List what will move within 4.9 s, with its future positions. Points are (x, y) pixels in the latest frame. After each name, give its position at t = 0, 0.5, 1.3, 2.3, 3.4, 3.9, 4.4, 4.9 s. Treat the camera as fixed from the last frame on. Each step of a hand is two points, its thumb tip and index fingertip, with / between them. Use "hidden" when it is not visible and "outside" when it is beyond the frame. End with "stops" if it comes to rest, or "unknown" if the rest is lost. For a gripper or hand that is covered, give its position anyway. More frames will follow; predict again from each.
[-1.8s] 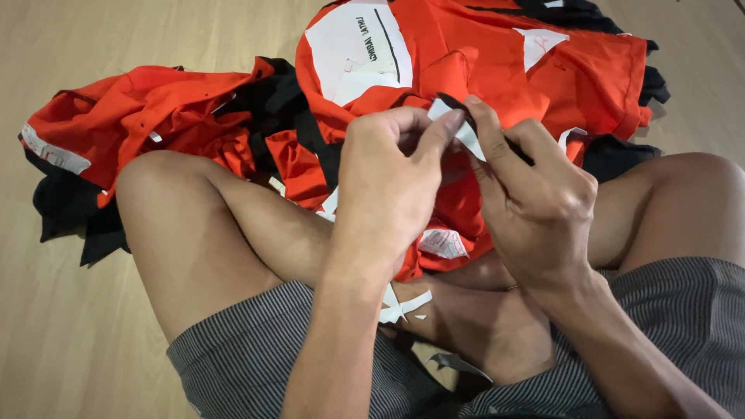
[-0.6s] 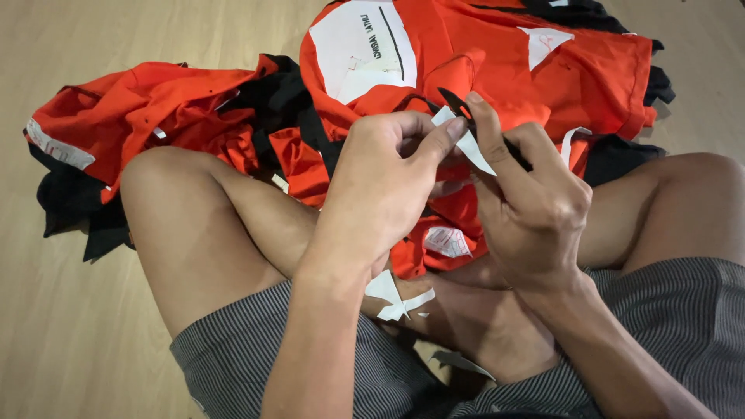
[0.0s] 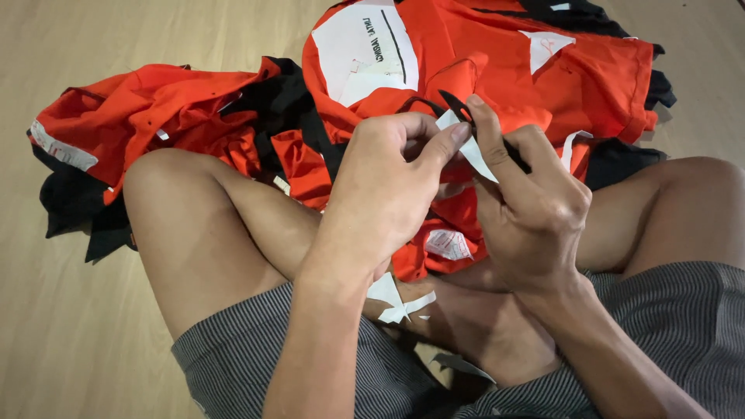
black thread snips: (461, 109) (460, 110) (594, 83) (502, 91) (499, 99) (571, 80) (544, 121) (502, 110)
red and black embroidered shirt: (489, 85) (487, 86) (478, 102) (488, 97) stops
pointed white backing scrap: (474, 152) (475, 154) (528, 175) stops
left hand: (459, 132)/(457, 172) (463, 131)/(460, 173) (401, 155)/(376, 170) (461, 118)/(472, 93) (463, 122)/(476, 117) (440, 105)/(446, 102) (426, 94)/(423, 87) (447, 114)/(435, 96)
right hand: (490, 176)/(473, 107) (483, 172)/(474, 106) (575, 118)/(607, 80) (511, 120)/(522, 83) (509, 120)/(507, 101) (592, 82)/(534, 88) (489, 140)/(489, 149) (502, 134)/(511, 117)

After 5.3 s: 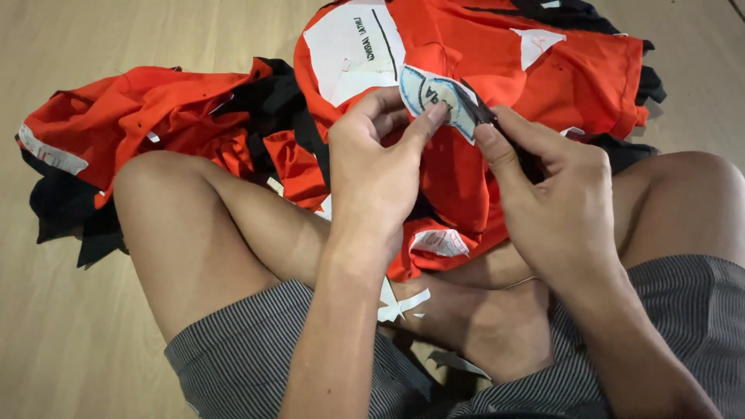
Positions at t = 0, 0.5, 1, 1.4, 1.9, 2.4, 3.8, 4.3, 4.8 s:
black thread snips: (482, 112) (480, 109) (546, 72) (480, 110) (476, 118) (473, 112) (532, 105) (499, 116) (471, 126)
left hand: (438, 115)/(428, 96) (440, 115)/(432, 98) (436, 113)/(428, 98) (425, 112)/(419, 104) (426, 115)/(418, 104) (428, 116)/(422, 109) (440, 125)/(438, 122) (433, 134)/(428, 160) (432, 115)/(431, 147)
right hand: (482, 139)/(495, 113) (485, 136)/(495, 114) (553, 100)/(514, 95) (480, 135)/(473, 120) (476, 142)/(482, 110) (477, 137)/(482, 109) (487, 126)/(483, 120) (463, 137)/(459, 102) (458, 142)/(475, 128)

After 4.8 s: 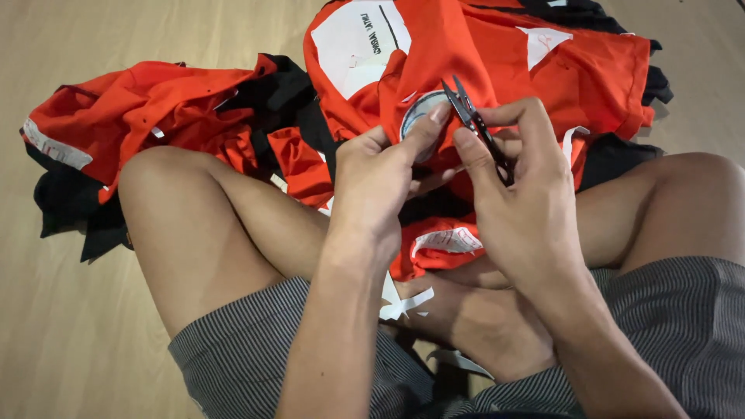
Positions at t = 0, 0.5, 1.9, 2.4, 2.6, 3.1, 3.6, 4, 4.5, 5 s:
black thread snips: (475, 123) (475, 124) (468, 108) (465, 107) (466, 108) (522, 89) (507, 174) (593, 146) (453, 141) (445, 156)
red and black embroidered shirt: (480, 88) (480, 88) (480, 85) (479, 86) (481, 88) (479, 93) (476, 105) (465, 108) (489, 86) (489, 72)
left hand: (436, 112)/(435, 144) (435, 112)/(442, 134) (435, 115)/(443, 134) (435, 116)/(438, 139) (435, 113)/(440, 139) (440, 120)/(439, 143) (469, 210)/(455, 178) (459, 206)/(409, 252) (460, 256)/(420, 240) (399, 140)/(397, 158)
right hand: (462, 140)/(479, 126) (461, 142)/(478, 130) (483, 128)/(474, 125) (480, 127)/(473, 117) (479, 129)/(474, 115) (538, 108)/(493, 114) (490, 180)/(492, 195) (572, 158)/(549, 146) (434, 132)/(421, 136) (429, 162)/(432, 131)

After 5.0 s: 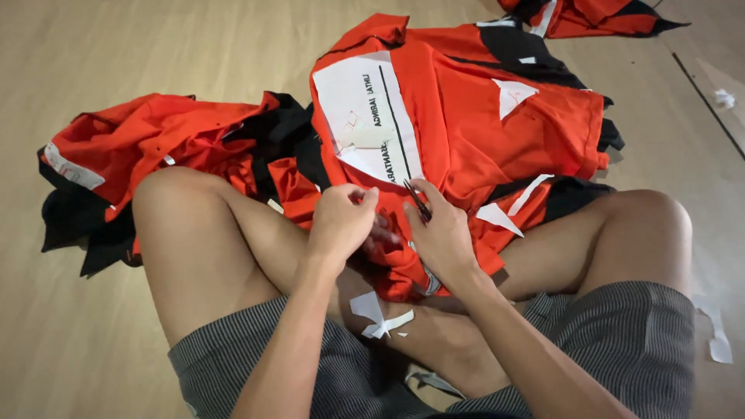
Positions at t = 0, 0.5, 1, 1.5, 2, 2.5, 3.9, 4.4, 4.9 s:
black thread snips: (420, 205) (423, 221) (450, 188) (467, 197) (461, 202) (465, 217) stops
red and black embroidered shirt: (454, 140) (450, 139) (461, 129) (454, 132) (438, 130) (448, 137) (449, 138) stops
strip of cream masking tape: (371, 137) (371, 137) (371, 137) (371, 137) (371, 137) (376, 152) (316, 122) (340, 126) (358, 143)
left hand: (381, 194)/(379, 207) (383, 178)/(384, 204) (397, 184)/(398, 192) (390, 192)/(393, 202) (406, 193)/(398, 199) (359, 176)/(331, 190) (323, 120)/(328, 121) (360, 146)/(338, 120) (380, 165)/(365, 145)
right hand: (407, 210)/(409, 183) (410, 232)/(409, 205) (435, 190)/(430, 200) (432, 187)/(436, 211) (430, 199)/(430, 231) (437, 212)/(434, 232) (447, 216)/(443, 234) (443, 220)/(439, 239) (442, 223)/(438, 240)

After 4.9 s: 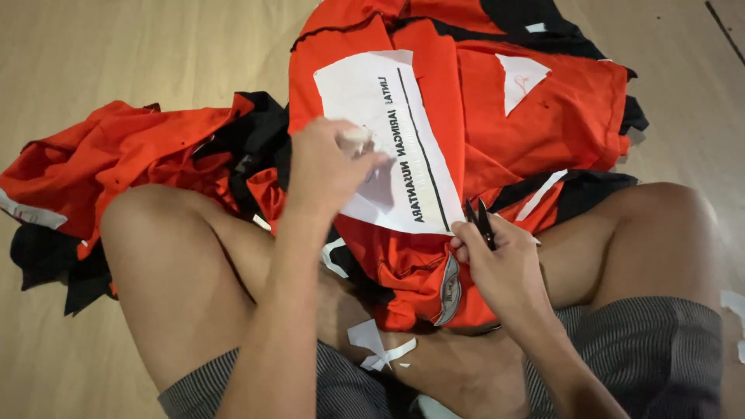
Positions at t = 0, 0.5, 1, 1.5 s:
strip of cream masking tape: (355, 139) (384, 168) (354, 135) (382, 147)
left hand: (381, 161)/(364, 138) (375, 173)/(378, 169) (374, 142)/(363, 134) (373, 167)/(374, 148)

